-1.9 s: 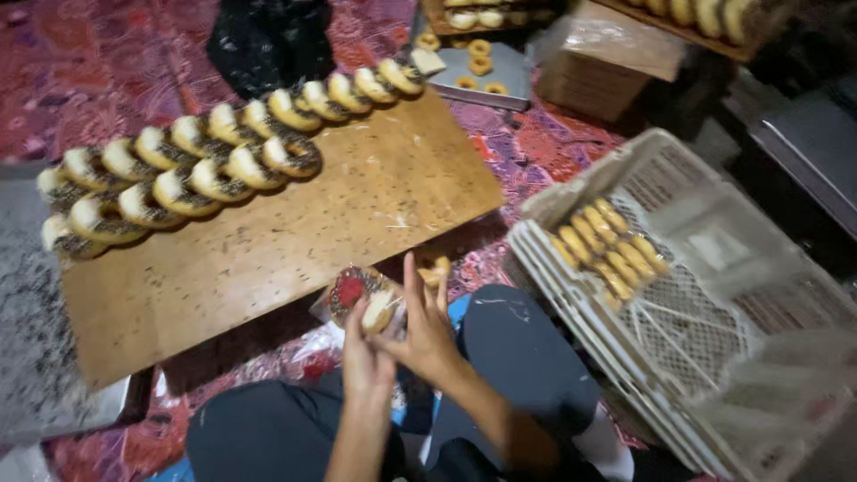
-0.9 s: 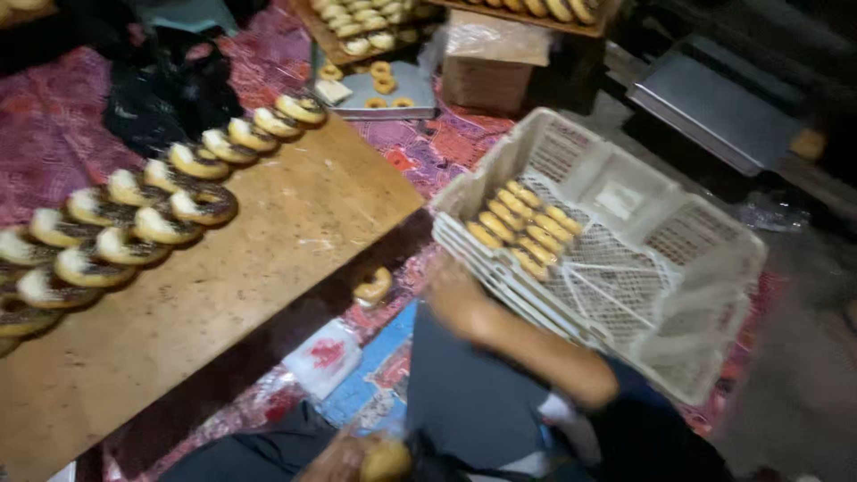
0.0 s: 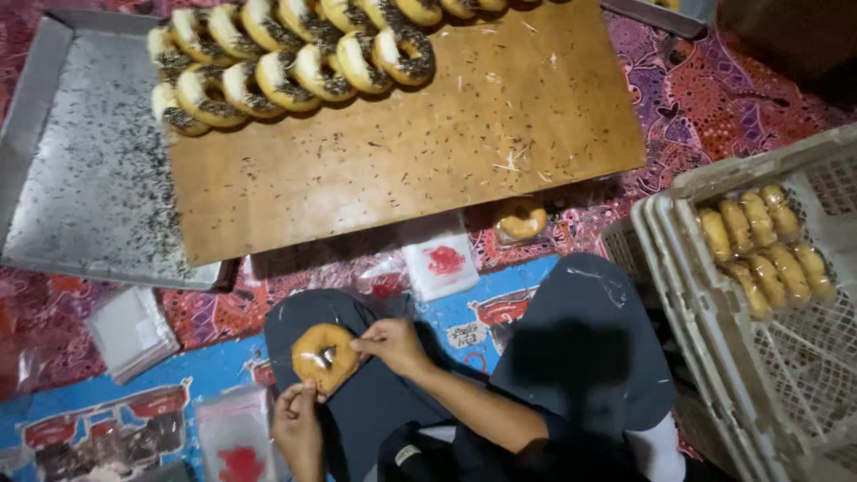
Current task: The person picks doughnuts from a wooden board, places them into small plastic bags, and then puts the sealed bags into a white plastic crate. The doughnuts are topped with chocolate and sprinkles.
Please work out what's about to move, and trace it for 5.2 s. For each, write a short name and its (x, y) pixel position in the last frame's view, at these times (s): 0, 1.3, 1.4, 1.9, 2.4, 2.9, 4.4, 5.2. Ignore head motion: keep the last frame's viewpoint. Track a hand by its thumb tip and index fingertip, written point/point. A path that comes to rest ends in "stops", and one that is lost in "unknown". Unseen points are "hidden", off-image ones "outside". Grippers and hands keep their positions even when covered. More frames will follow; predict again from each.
chocolate sprinkle doughnut: (325, 357) (731, 316) hidden hidden hidden hidden hidden hidden
bagged doughnut: (521, 221) (705, 321) (744, 345) stops
chocolate sprinkle doughnut: (403, 55) (403, 55) (403, 55) (403, 55) (403, 55) (444, 149) (441, 350) (425, 373)
clear plastic bag with red logo: (325, 360) (731, 316) hidden hidden hidden hidden hidden hidden
clear plastic bag with red logo: hidden hidden hidden (434, 272) (338, 281) (325, 295) (438, 329) (429, 376)
left hand: (310, 384)/(309, 382) (480, 332)/(480, 309) (431, 311)/(429, 294) (425, 279)/(397, 240) (317, 264)/(341, 254) (287, 287)/(310, 269) (404, 319)/(420, 306) (366, 344)/(391, 330)
right hand: (358, 346)/(364, 343) (722, 341)/(745, 302) (718, 334)/(744, 300) (409, 246)/(399, 228) (398, 161)/(426, 108) (455, 189)/(499, 119) (457, 308)/(441, 292) (426, 321)/(410, 331)

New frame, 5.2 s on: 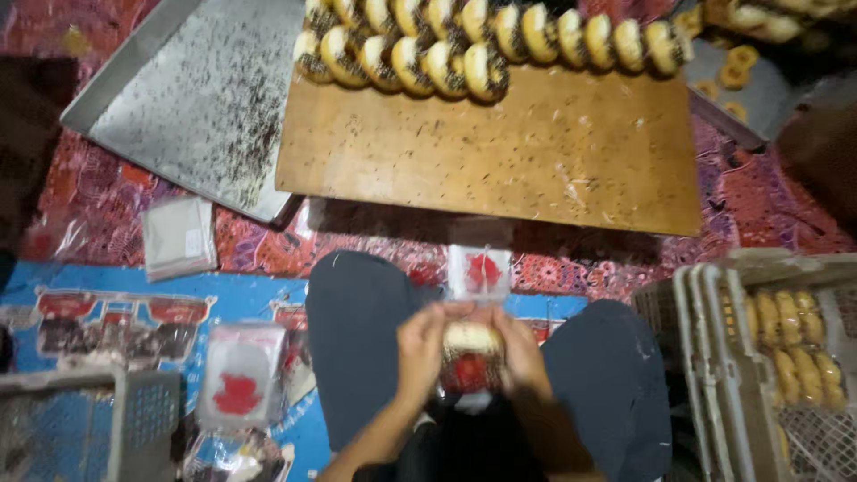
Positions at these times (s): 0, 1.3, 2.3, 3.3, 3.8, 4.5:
chocolate sprinkle doughnut: (470, 353) (560, 263) stops
chocolate sprinkle doughnut: (486, 72) (486, 72) (515, 127) (499, 260) (540, 415) (389, 286)
clear plastic bag with red logo: (470, 359) (560, 263) stops
clear plastic bag with red logo: hidden (475, 268) (368, 207) (502, 254) (548, 416) (393, 287)
left hand: (439, 299)/(461, 297) (473, 287)/(454, 258) (345, 215)/(375, 207) (493, 254)/(482, 245) (527, 373)/(534, 368) (361, 322)/(359, 321)
right hand: (490, 303)/(469, 309) (467, 267)/(469, 244) (503, 170)/(573, 114) (541, 286)/(595, 253) (582, 351)/(593, 323) (423, 314)/(423, 308)

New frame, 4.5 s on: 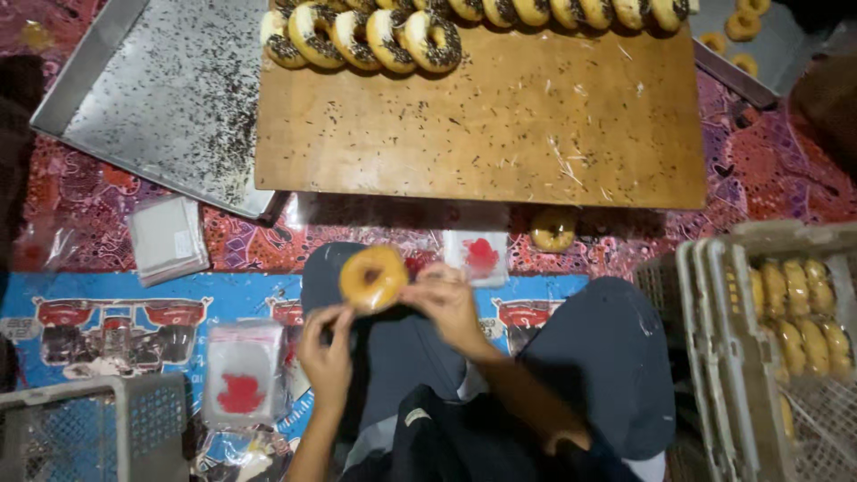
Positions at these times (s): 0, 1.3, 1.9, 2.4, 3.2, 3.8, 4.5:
chocolate sprinkle doughnut: (374, 278) (573, 232) stops
chocolate sprinkle doughnut: (431, 42) (431, 42) (431, 42) (431, 42) (467, 105) (507, 232) (541, 245)
clear plastic bag with red logo: (375, 281) (572, 231) stops
clear plastic bag with red logo: hidden (476, 257) (463, 257) (389, 215) (369, 180) (449, 227) (468, 232)
left hand: (349, 316)/(347, 315) (429, 226)/(401, 219) (455, 230)/(466, 242) (345, 198)/(361, 188) (328, 170)/(359, 153) (444, 216)/(437, 196) (483, 254)/(489, 244)
right hand: (413, 302)/(412, 296) (453, 247)/(454, 240) (467, 265)/(462, 246) (431, 175)/(425, 152) (452, 139)/(541, 66) (501, 262)/(593, 188) (551, 280)/(620, 204)

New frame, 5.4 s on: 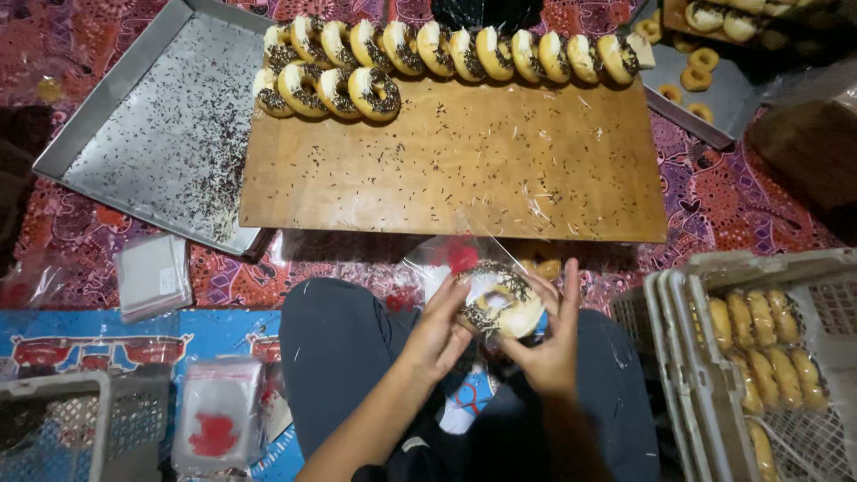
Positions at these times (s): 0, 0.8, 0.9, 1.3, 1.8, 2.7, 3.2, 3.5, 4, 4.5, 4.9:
chocolate sprinkle doughnut: (526, 265) (526, 265) (526, 265) (526, 265) (526, 265) (589, 350) (807, 463) (766, 431) stops
chocolate sprinkle doughnut: (541, 264) (541, 264) (541, 264) (541, 264) (541, 264) (606, 367) (834, 453) (785, 424) stops
chocolate sprinkle doughnut: (499, 301) (490, 353) (492, 381) (455, 396) (338, 328) (624, 383) outside (804, 419) stops
clear plastic bag with red logo: (526, 265) (526, 265) (526, 265) (526, 265) (526, 265) (588, 350) (807, 464) (766, 432) stops
clear plastic bag with red logo: (541, 264) (541, 264) (541, 264) (541, 264) (541, 264) (606, 367) (835, 452) (784, 424) stops
clear plastic bag with red logo: (465, 274) (488, 351) (491, 381) (456, 397) (338, 333) (622, 385) outside (803, 418) stops
clear plastic bag with red logo: hidden hidden hidden hidden hidden hidden hidden hidden (364, 321) (445, 366) (428, 319)
clear plastic bag with red logo: hidden hidden hidden hidden hidden hidden hidden hidden hidden (340, 340) (345, 365)
left hand: (460, 283)/(464, 267) (476, 320)/(491, 324) (469, 350)/(479, 352) (424, 364)/(458, 344) (313, 354)/(308, 354) (541, 363)/(549, 340) (447, 269)/(438, 256) (419, 264)/(406, 267) (313, 361)/(307, 353) (391, 327)/(367, 285) (427, 281)/(450, 291)
right hand: (497, 332)/(579, 264) (507, 331)/(502, 312) (516, 337)/(517, 322) (453, 416)/(449, 381) (369, 332)/(372, 329) (664, 384)/(655, 340) (810, 441)/outside (689, 384)/(708, 369) (397, 304)/(386, 307) (453, 348)/(442, 340) (425, 343)/(423, 322)

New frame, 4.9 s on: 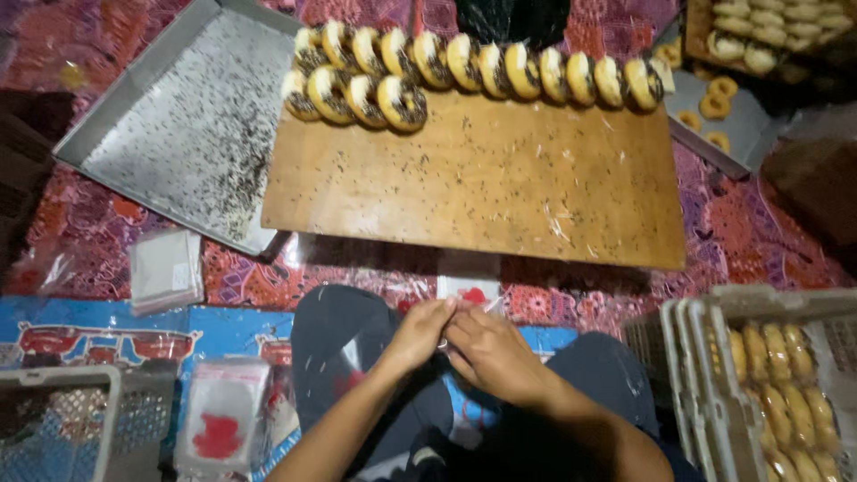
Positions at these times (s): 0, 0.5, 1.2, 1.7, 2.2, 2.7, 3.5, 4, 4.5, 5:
chocolate sprinkle doughnut: (402, 103) (402, 103) (465, 183) (481, 276) (478, 277) (518, 409) (354, 283) (368, 314) (559, 292) (569, 286)
clear plastic bag with red logo: (453, 335) (351, 259) (335, 258) (442, 260) (481, 280) (515, 407) (352, 285) (368, 316) (559, 292) (569, 286)
clear plastic bag with red logo: (351, 376) (351, 376) (351, 376) (351, 376) (351, 376) (351, 376) (351, 376) (351, 376) (438, 335) (436, 313)
left hand: (454, 295)/(474, 306) (319, 248)/(339, 238) (316, 251)/(336, 238) (421, 253)/(428, 238) (497, 290)/(492, 277) (511, 382)/(526, 374) (330, 315)/(329, 309) (368, 350)/(331, 331) (424, 320)/(419, 310) (426, 273)/(451, 271)
right hand: (449, 359)/(448, 337) (418, 221)/(425, 195) (446, 214)/(512, 161) (470, 307)/(560, 239) (536, 320)/(592, 286) (538, 392)/(531, 365) (392, 288)/(387, 291) (386, 327)/(389, 312) (530, 290)/(535, 272) (444, 323)/(442, 304)

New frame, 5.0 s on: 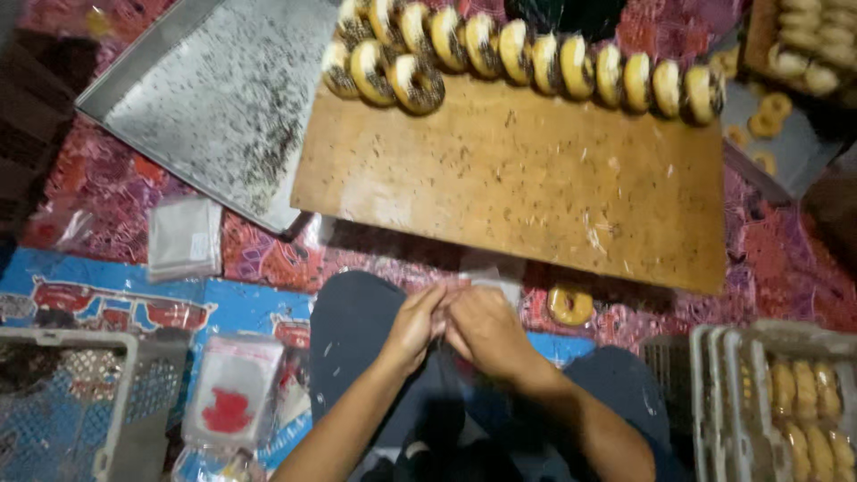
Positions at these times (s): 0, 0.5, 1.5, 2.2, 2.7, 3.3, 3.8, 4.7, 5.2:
chocolate sprinkle doughnut: (416, 84) (416, 84) (438, 83) (472, 172) (522, 291) (564, 427) (512, 450) (438, 347) (585, 320)
clear plastic bag with red logo: (443, 328) (422, 309) (332, 234) (376, 217) (504, 274) (563, 418) (511, 452) (438, 349) (585, 320)
left hand: (437, 284)/(463, 284) (405, 254)/(410, 251) (303, 226)/(328, 218) (352, 224)/(386, 208) (501, 280)/(502, 266) (559, 385)/(571, 392) (524, 434)/(551, 428) (413, 375)/(409, 357) (470, 327)/(463, 283)
right hand: (450, 338)/(449, 318) (437, 278)/(432, 258) (418, 115)/(478, 66) (447, 202)/(525, 140) (516, 333)/(623, 270) (599, 419)/(598, 391) (526, 477)/(511, 439) (473, 352)/(470, 344) (483, 312)/(488, 289)

